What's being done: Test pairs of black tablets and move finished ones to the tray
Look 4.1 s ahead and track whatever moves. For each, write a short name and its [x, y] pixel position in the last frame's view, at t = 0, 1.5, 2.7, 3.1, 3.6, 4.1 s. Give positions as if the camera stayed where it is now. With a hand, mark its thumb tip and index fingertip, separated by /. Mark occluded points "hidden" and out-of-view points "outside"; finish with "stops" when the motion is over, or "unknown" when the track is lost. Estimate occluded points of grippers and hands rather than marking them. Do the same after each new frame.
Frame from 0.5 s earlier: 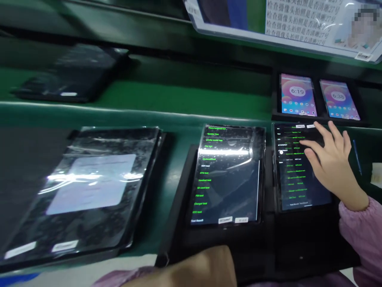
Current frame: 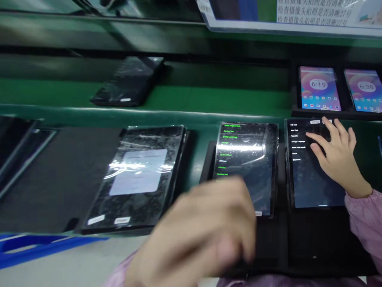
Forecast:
left hand: [236, 219]/[244, 225] [226, 137]/[222, 125] [258, 130]/[257, 113] [273, 132]/[276, 122] [267, 133]/[270, 124] [208, 180]/[206, 179]
right hand: [313, 143]/[307, 136] [340, 137]/[339, 128] [338, 138]/[337, 130] [337, 138]/[334, 130] [340, 135]/[334, 130] [341, 134]/[336, 130]

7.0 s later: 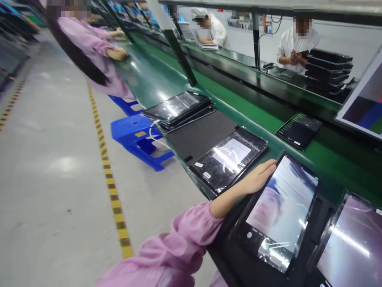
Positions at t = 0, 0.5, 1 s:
left hand: [277, 164]/[281, 169] [272, 178]/[276, 174] [267, 191]/[266, 176]

